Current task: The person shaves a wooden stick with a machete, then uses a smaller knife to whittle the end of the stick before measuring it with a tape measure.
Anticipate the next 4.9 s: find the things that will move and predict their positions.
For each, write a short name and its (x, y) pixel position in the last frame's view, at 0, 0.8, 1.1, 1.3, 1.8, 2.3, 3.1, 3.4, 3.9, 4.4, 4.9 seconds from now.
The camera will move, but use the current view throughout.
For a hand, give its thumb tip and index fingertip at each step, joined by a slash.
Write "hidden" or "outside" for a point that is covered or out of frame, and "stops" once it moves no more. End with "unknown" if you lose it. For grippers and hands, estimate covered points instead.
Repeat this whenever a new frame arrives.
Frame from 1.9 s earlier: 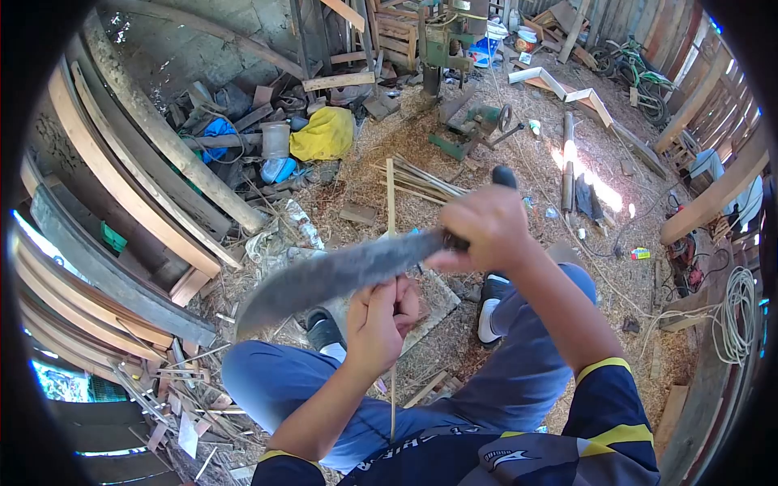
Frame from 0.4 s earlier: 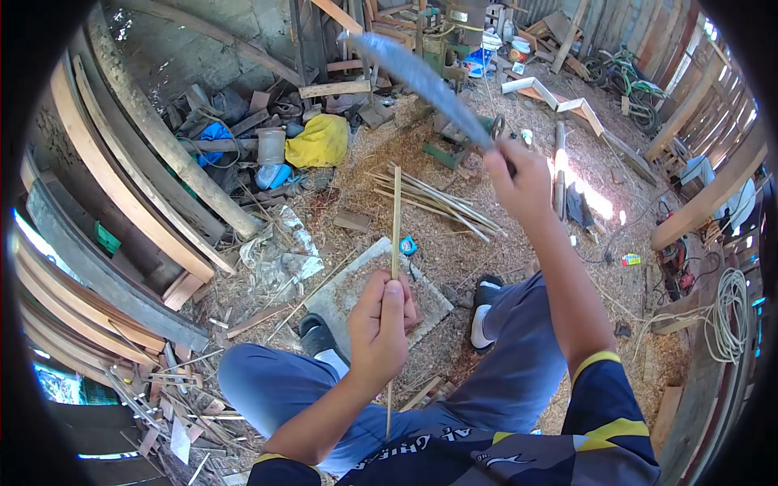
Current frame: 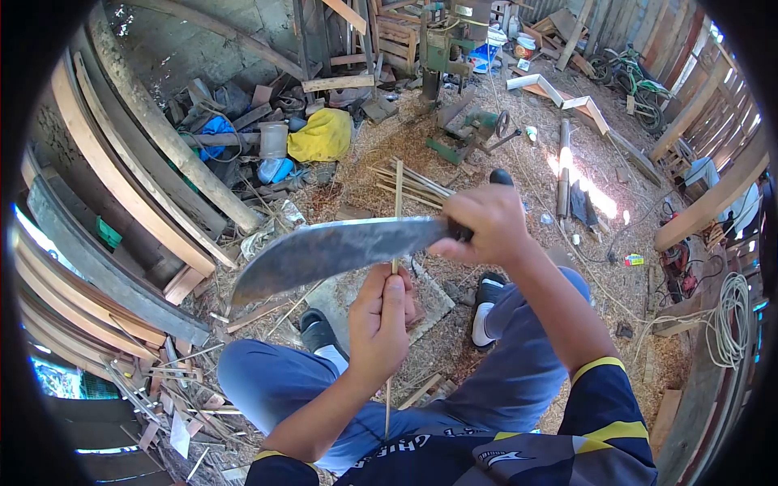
machete with black handle: (371, 241) (369, 237) (378, 195) (370, 265) (366, 254) (407, 117) (380, 164) (376, 226) (428, 121) (395, 141) (436, 114)
thin wooden stick: (394, 295) (390, 296) (392, 293) (396, 295) (397, 295) (398, 294) (390, 289) (392, 290) (383, 290) (363, 284) (317, 222)
left hand: (397, 275)/(411, 284) (385, 270)/(401, 291) (388, 265)/(401, 291) (393, 267)/(400, 298) (388, 267)/(412, 281) (390, 273)/(409, 284) (382, 269)/(398, 279) (385, 268)/(401, 278) (372, 265)/(394, 282) (350, 248)/(372, 262) (295, 194)/(321, 198)
right hand: (425, 253)/(458, 224) (420, 246)/(454, 222) (438, 227)/(469, 213) (422, 267)/(458, 237) (424, 265)/(458, 238) (454, 181)/(483, 178) (443, 208)/(474, 202) (424, 239)/(464, 220) (467, 167)/(478, 185) (443, 187)/(454, 199) (469, 169)/(474, 212)

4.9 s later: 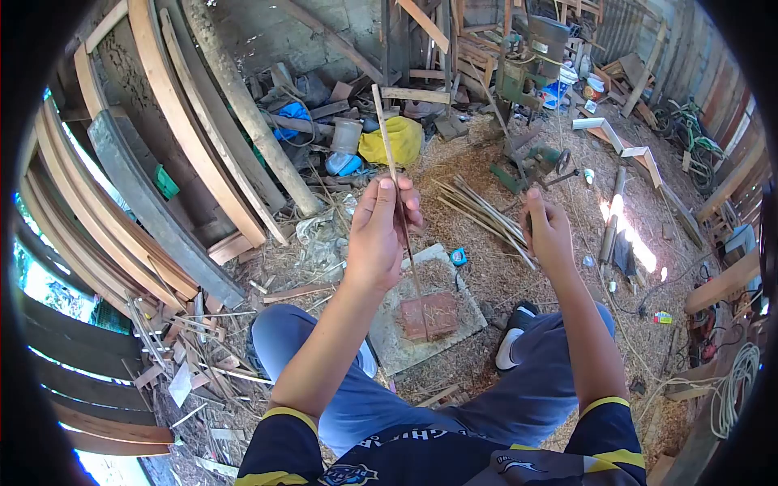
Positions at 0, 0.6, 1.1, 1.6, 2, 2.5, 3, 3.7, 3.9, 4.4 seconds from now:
machete with black handle: (508, 140) (525, 178) (512, 186) (499, 196) (486, 200) (442, 255) (384, 275) (377, 285) (385, 285) (387, 287)
thin wooden stick: (399, 207) (427, 226) (431, 241) (418, 255) (403, 263) (397, 272) (397, 287) (412, 297) (417, 299) (421, 301)
left hand: (386, 180)/(406, 188) (420, 219)/(431, 222) (426, 236)/(436, 237) (411, 240)/(423, 238) (385, 224)/(401, 215) (390, 262)/(389, 251) (382, 289)/(380, 282) (383, 306)/(379, 303) (391, 308)/(387, 305) (398, 317)/(394, 313)
right hand: (529, 192)/(526, 230) (537, 204)/(531, 243) (526, 209)/(522, 249) (515, 217)/(513, 256) (503, 223)/(503, 260) (457, 286)/(446, 309) (414, 319)/(413, 333) (415, 330)/(416, 343) (415, 326)/(418, 344) (418, 330)/(422, 347)

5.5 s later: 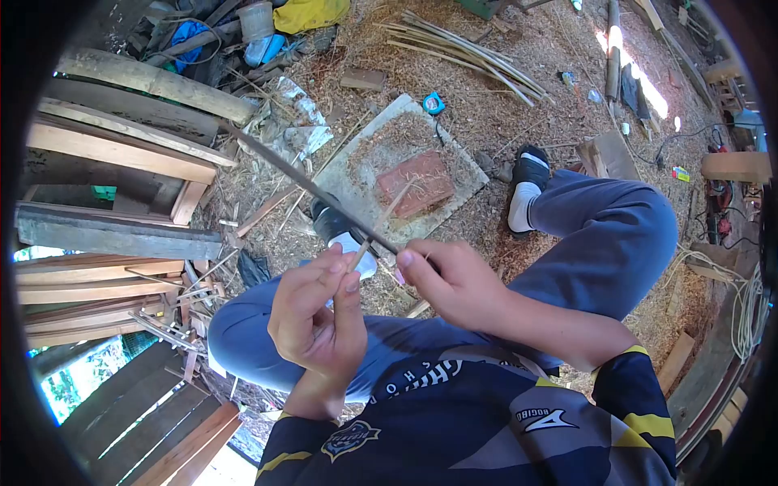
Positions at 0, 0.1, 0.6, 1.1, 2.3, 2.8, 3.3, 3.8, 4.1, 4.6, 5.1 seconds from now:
machete with black handle: (334, 207) (307, 227) (354, 206) (354, 219) (347, 220) (348, 211) (370, 205) (371, 212) (382, 207) (423, 193) (432, 195)
thin wooden stick: (378, 226) (378, 225) (378, 221) (359, 217) (333, 212) (350, 206) (345, 210) (346, 210) (342, 206) (337, 208) (335, 205)
left hand: (348, 272)/(339, 272) (348, 276)/(341, 275) (344, 269)/(333, 268) (311, 265)/(300, 265) (273, 249)/(259, 250) (299, 239)/(272, 240) (299, 237)/(278, 238) (303, 236)/(280, 239) (291, 236)/(270, 234) (287, 232)/(264, 236) (276, 231)/(254, 228)
right hand: (398, 263)/(404, 272) (395, 284)/(400, 287) (408, 256)/(417, 269) (413, 256)/(426, 270) (404, 260)/(417, 270) (402, 254)/(409, 266) (412, 250)/(420, 261) (419, 247)/(427, 262) (425, 237)/(436, 253) (448, 221)/(459, 236) (451, 217)/(460, 234)

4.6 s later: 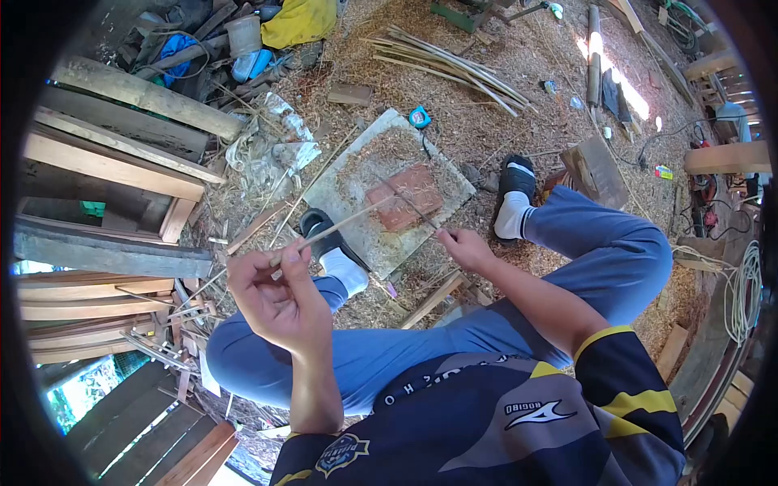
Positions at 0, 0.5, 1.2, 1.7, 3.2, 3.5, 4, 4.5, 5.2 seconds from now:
machete with black handle: (413, 207) (422, 207) (426, 212) (428, 213) (427, 92) outside outside outside outside
thin wooden stick: (339, 224) (336, 220) (325, 224) (335, 222) (205, 94) outside outside (236, 2) (284, 89)
left hand: (290, 248)/(268, 253) (279, 247)/(257, 245) (266, 244)/(246, 239) (274, 240)/(256, 239) (64, 86)/(100, 59) (239, 69)/(262, 57) (261, 63)/(263, 77) (304, 63)/(304, 70) (262, 67)/(321, 49)
right hand: (438, 232)/(450, 247) (442, 229)/(451, 245) (440, 226)/(448, 253) (442, 228)/(451, 243) (408, 213)/(433, 208) (386, 148)/(416, 145) (376, 115)/(403, 109) (363, 121)/(393, 113) (399, 14)/(443, 27)

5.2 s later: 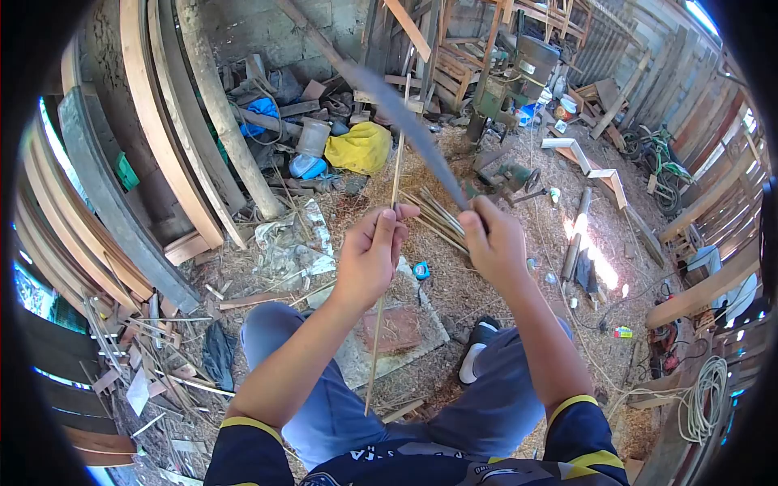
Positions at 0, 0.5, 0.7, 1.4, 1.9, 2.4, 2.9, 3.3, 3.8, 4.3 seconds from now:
machete with black handle: (428, 152) (392, 205) (394, 205) (398, 219) (397, 229) (410, 204) (429, 194) (477, 149) (516, 145) (483, 162)
thin wooden stick: (391, 225) (401, 227) (403, 227) (410, 239) (414, 237) (410, 239) (420, 242) (407, 241) (422, 257) (418, 259)
left hand: (390, 210)/(414, 213) (407, 225)/(417, 232) (408, 228)/(419, 236) (411, 246)/(423, 243) (414, 248)/(426, 249) (413, 246)/(425, 248) (419, 253)/(432, 257) (411, 246)/(425, 249) (421, 269)/(434, 272) (417, 270)/(429, 273)
right hand: (457, 214)/(470, 222) (434, 237)/(457, 224) (438, 231)/(461, 221) (445, 241)/(473, 234) (447, 246)/(472, 236) (450, 236)/(477, 229) (468, 222)/(491, 218) (497, 195)/(505, 212) (526, 183)/(535, 199) (503, 201)/(515, 206)

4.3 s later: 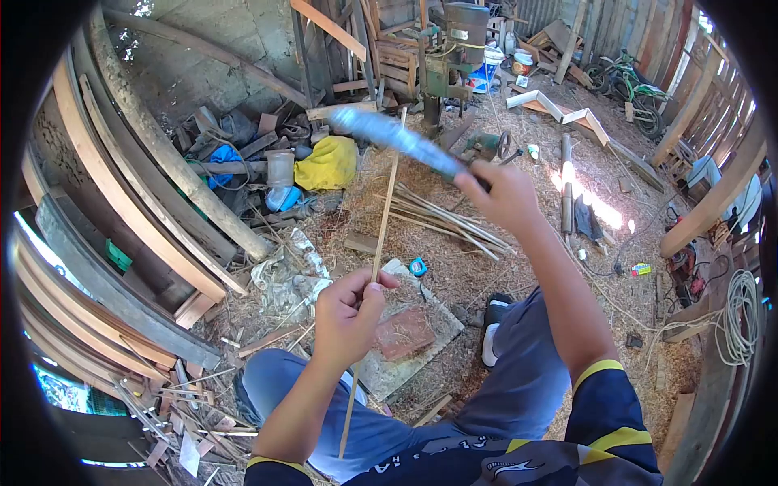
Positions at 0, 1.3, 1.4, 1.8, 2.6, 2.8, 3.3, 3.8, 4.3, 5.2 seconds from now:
machete with black handle: (423, 151) (392, 209) (427, 140) (379, 211) (376, 217) (370, 247) (396, 186) (459, 122) (377, 237) (385, 214)
thin wooden stick: (376, 273) (376, 272) (378, 283) (367, 281) (365, 288) stops
left hand: (377, 285)/(392, 284) (377, 289)/(391, 286) (379, 298)/(394, 296) (369, 292)/(383, 287) (369, 296)/(382, 291) (372, 300)/(384, 295) (367, 297)/(379, 290) (373, 309)/(385, 301) (371, 299)/(380, 290) (372, 307)/(380, 298)
right hand: (455, 184)/(473, 184) (441, 226)/(460, 212) (462, 175)/(481, 178) (432, 238)/(447, 226) (432, 239)/(455, 233) (420, 259)/(446, 246) (440, 220)/(460, 217) (482, 160)/(492, 169) (423, 253)/(449, 240) (433, 226)/(457, 218)

